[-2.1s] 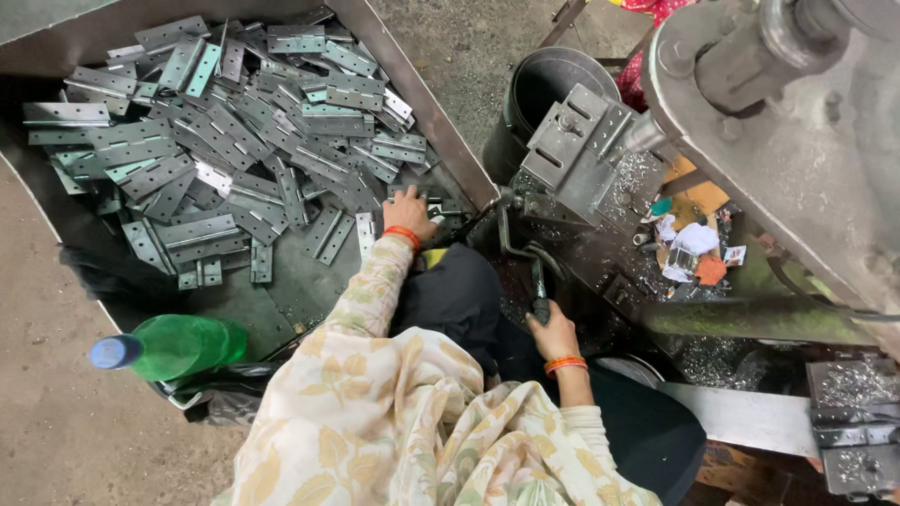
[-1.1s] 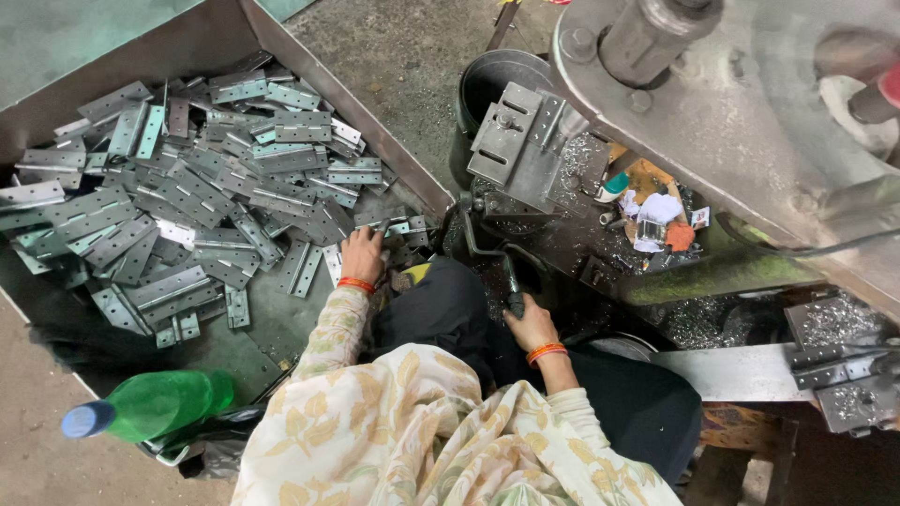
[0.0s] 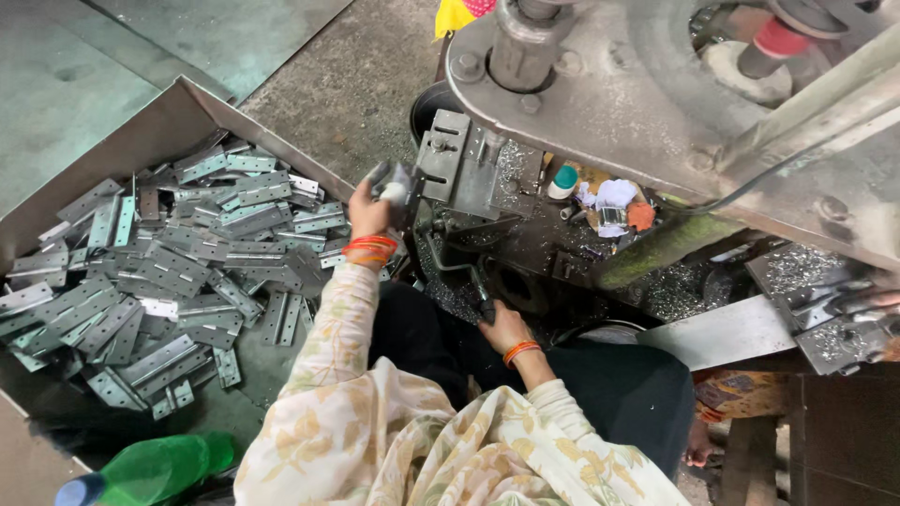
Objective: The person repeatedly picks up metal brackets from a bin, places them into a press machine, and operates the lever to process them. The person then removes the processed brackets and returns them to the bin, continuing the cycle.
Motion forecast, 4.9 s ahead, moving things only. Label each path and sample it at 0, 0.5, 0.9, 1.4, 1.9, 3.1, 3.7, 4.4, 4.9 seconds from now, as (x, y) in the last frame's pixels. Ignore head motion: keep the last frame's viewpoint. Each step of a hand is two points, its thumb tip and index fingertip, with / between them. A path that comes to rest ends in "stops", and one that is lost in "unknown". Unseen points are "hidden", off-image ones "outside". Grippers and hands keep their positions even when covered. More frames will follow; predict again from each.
steel hinge: (399, 193) (473, 191) (479, 161) (472, 168) (478, 165) (479, 153) (483, 159) (481, 150) (469, 179)
bent metal lever with black grip: (480, 290) (478, 292) (476, 292) (472, 299) (478, 307) (476, 307) (477, 307) (473, 306) (478, 291)
left hand: (398, 193)/(386, 164) (471, 208)/(466, 195) (471, 187)/(465, 171) (465, 196)/(459, 192) (462, 201)/(463, 193) (469, 182)/(468, 174) (472, 179)/(470, 172) (470, 178)/(471, 169) (464, 214)/(456, 210)

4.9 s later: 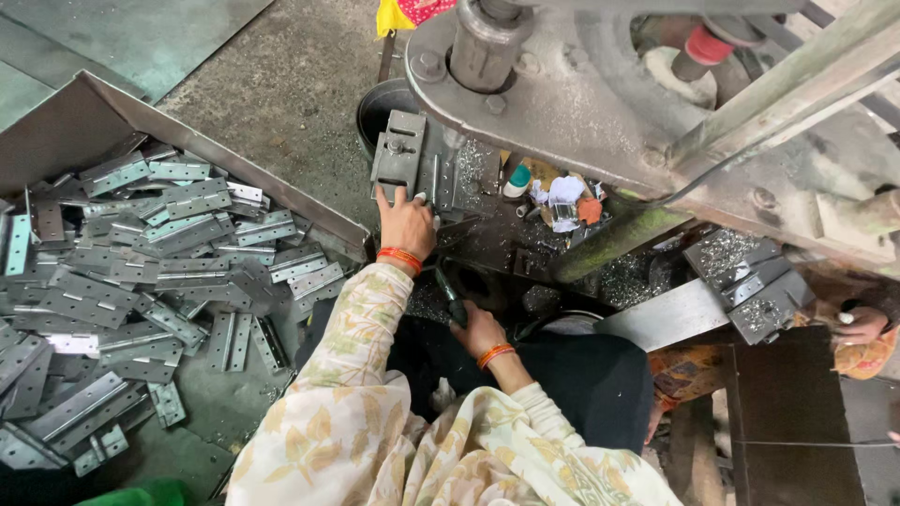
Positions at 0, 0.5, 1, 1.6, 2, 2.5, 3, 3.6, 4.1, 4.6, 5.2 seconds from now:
steel hinge: (433, 186) (442, 190) (475, 204) (441, 185) (443, 180) (441, 166) (442, 153) (447, 144) stops
steel hinge: (269, 343) (269, 343) (269, 343) (269, 343) (269, 343) (269, 343) (269, 343) (269, 343) (269, 343) (265, 331) (298, 263)
bent metal lever with black grip: (450, 297) (454, 296) (449, 286) (449, 286) (461, 329) (458, 325) (457, 321) (459, 318) (462, 312) (460, 302) (458, 301)
left hand: (431, 221)/(422, 216) (435, 207)/(432, 200) (442, 207)/(445, 185) (438, 213)/(431, 201) (436, 205)/(434, 199) (437, 192)/(434, 189) (437, 180)/(434, 177) (445, 180)/(438, 178) (417, 204)/(410, 186) (294, 335)/(267, 330) (308, 268)/(284, 244)
right hand: (451, 327)/(460, 306) (454, 323)/(466, 305) (490, 222)/(501, 210) (458, 263)/(464, 235) (459, 363)/(480, 328) (460, 363)/(479, 329) (461, 363)/(480, 328) (461, 355)/(482, 323) (467, 349)/(483, 318) (470, 336)/(482, 308) (467, 340)/(483, 308)

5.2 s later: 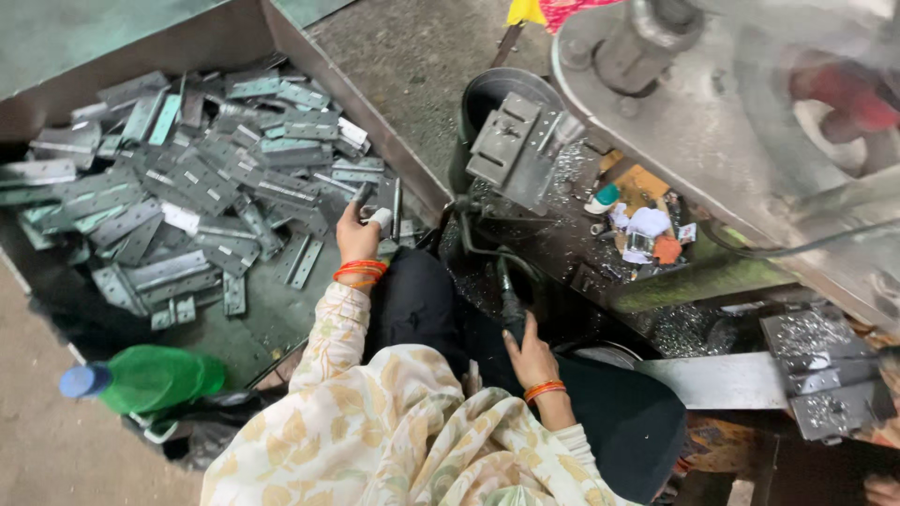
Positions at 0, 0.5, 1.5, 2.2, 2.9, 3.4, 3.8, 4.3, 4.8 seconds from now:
steel hinge: (380, 208) (521, 180) (533, 162) (531, 154) (527, 150) (533, 147) (537, 148) (540, 140) (541, 138)
bent metal lever with black grip: (508, 294) (506, 291) (503, 297) (502, 295) (500, 302) (504, 301) (502, 305) (496, 316) (493, 317)
left hand: (382, 217)/(368, 189) (508, 187)/(506, 155) (517, 190)/(510, 184) (519, 194)/(512, 192) (517, 197)/(513, 193) (520, 182)/(516, 185) (519, 181)/(517, 177) (521, 179)/(519, 177) (524, 170)/(520, 168)
right hand: (506, 332)/(529, 309) (502, 334)/(528, 309) (501, 338)/(527, 318) (499, 330)/(526, 316) (493, 335)/(521, 318) (502, 340)/(527, 325) (499, 338)/(526, 322) (483, 344)/(513, 331) (484, 347)/(512, 333)

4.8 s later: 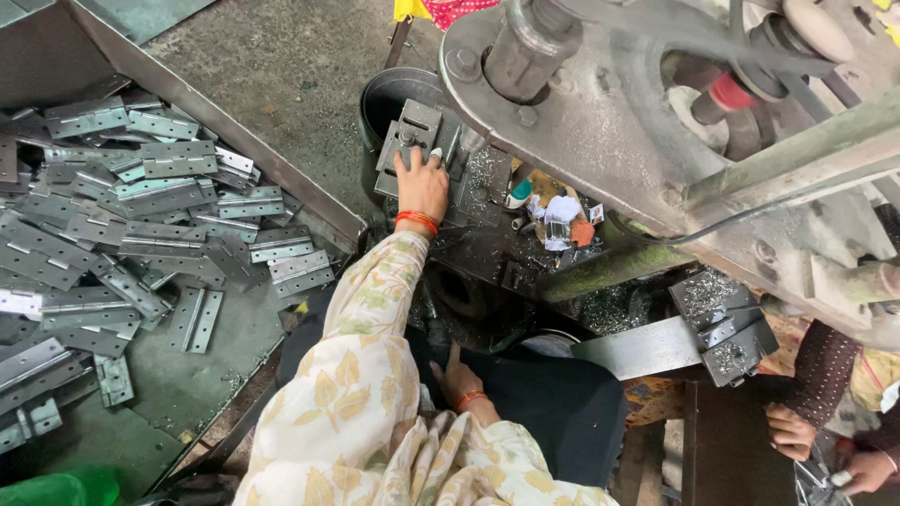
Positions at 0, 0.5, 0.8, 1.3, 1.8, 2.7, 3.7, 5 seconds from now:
steel hinge: (454, 149) (456, 154) (455, 145) (446, 176) (443, 191) (447, 193) (453, 169) (446, 163)
bent metal lever with black grip: (437, 332) (443, 318) (437, 324) (442, 308) (444, 311) (440, 295) (446, 308) (433, 328)
left hand: (442, 180)/(437, 178) (443, 178)/(443, 168) (441, 176)/(441, 169) (434, 212)/(430, 215) (432, 212)/(429, 206) (427, 192)/(417, 167) (437, 197)/(434, 191) (438, 182)/(431, 172)
right hand: (433, 365)/(459, 342) (448, 357)/(469, 343) (434, 363)/(456, 352) (448, 345)/(469, 345) (449, 348)/(468, 344) (450, 230)/(451, 208) (446, 352)/(468, 321) (429, 365)/(451, 332)

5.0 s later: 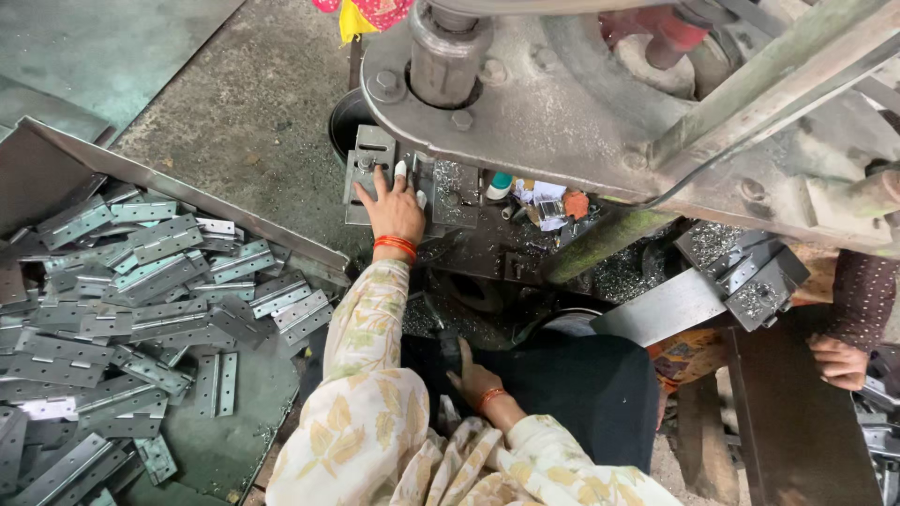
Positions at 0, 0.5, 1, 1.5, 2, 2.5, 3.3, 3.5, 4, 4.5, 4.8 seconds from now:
steel hinge: (416, 176) (412, 157) (412, 157) (412, 157) (412, 157) (412, 157) hidden hidden hidden hidden hidden
steel hinge: (215, 384) (215, 384) (215, 384) (245, 388) (251, 389) (309, 266) (413, 195) (409, 190) (409, 182) (414, 186) (408, 180)
bent metal lever with black grip: (446, 337) (448, 320) (440, 316) (441, 315) (446, 321) (449, 326) (442, 324) (440, 323) (445, 326) (448, 338) (439, 345)
left hand: (413, 196)/(406, 186) (377, 208)/(366, 200) (234, 377)/(210, 367) (269, 387)/(212, 371) (270, 387)/(214, 367) (303, 267)/(266, 228) (406, 213)/(399, 209) (406, 215)/(400, 211) (405, 213)/(404, 206) (405, 208)/(407, 199) (404, 199)/(403, 193)
right hand: (450, 374)/(467, 337) (458, 354)/(471, 319) (455, 347)/(467, 314) (453, 353)/(466, 318) (452, 354)/(468, 319) (452, 357)/(469, 321) (448, 363)/(469, 325) (451, 367)/(469, 330) (457, 369)/(475, 334) (458, 376)/(479, 342) (441, 382)/(461, 347)

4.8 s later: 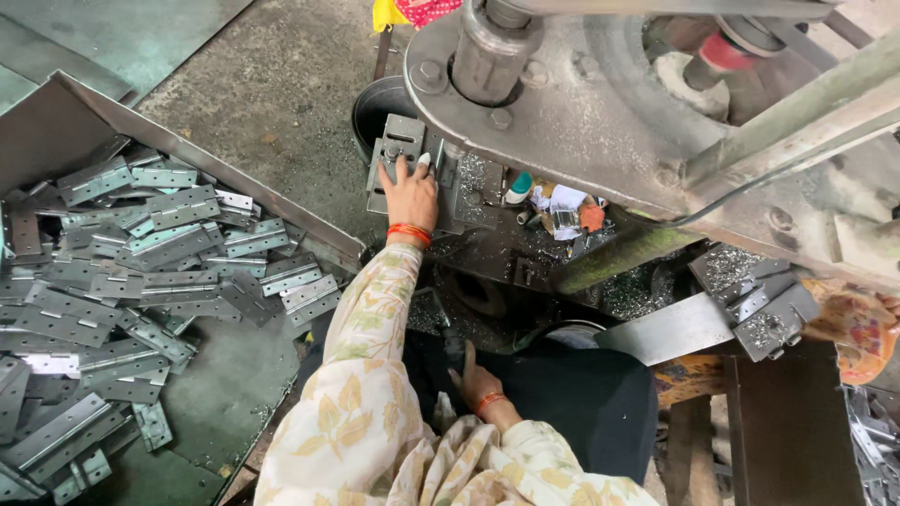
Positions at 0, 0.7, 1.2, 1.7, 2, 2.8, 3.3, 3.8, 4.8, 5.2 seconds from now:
steel hinge: (440, 166) (439, 153) (439, 188) (441, 206) (479, 210) (447, 196) (445, 180) (441, 168) (457, 164) (447, 150)
bent metal lever with black grip: (450, 335) (448, 325) (465, 314) (462, 314) (455, 302) (455, 302) (461, 318) (462, 303) (468, 326) (464, 309)
left hand: (429, 186)/(428, 180) (429, 185)/(428, 175) (431, 220)/(426, 218) (435, 222)/(436, 200) (447, 206)/(445, 196) (442, 225)/(435, 210) (439, 208)/(435, 200) (440, 205)/(435, 201) (442, 197)/(439, 186) (438, 193)/(436, 186)
right hand: (449, 371)/(471, 339) (453, 364)/(473, 333) (469, 351)/(490, 321) (478, 338)/(488, 314) (495, 247)/(506, 227) (466, 279)/(466, 255) (467, 360)/(482, 325) (470, 344)/(485, 307) (467, 361)/(485, 325) (474, 350)/(490, 316)

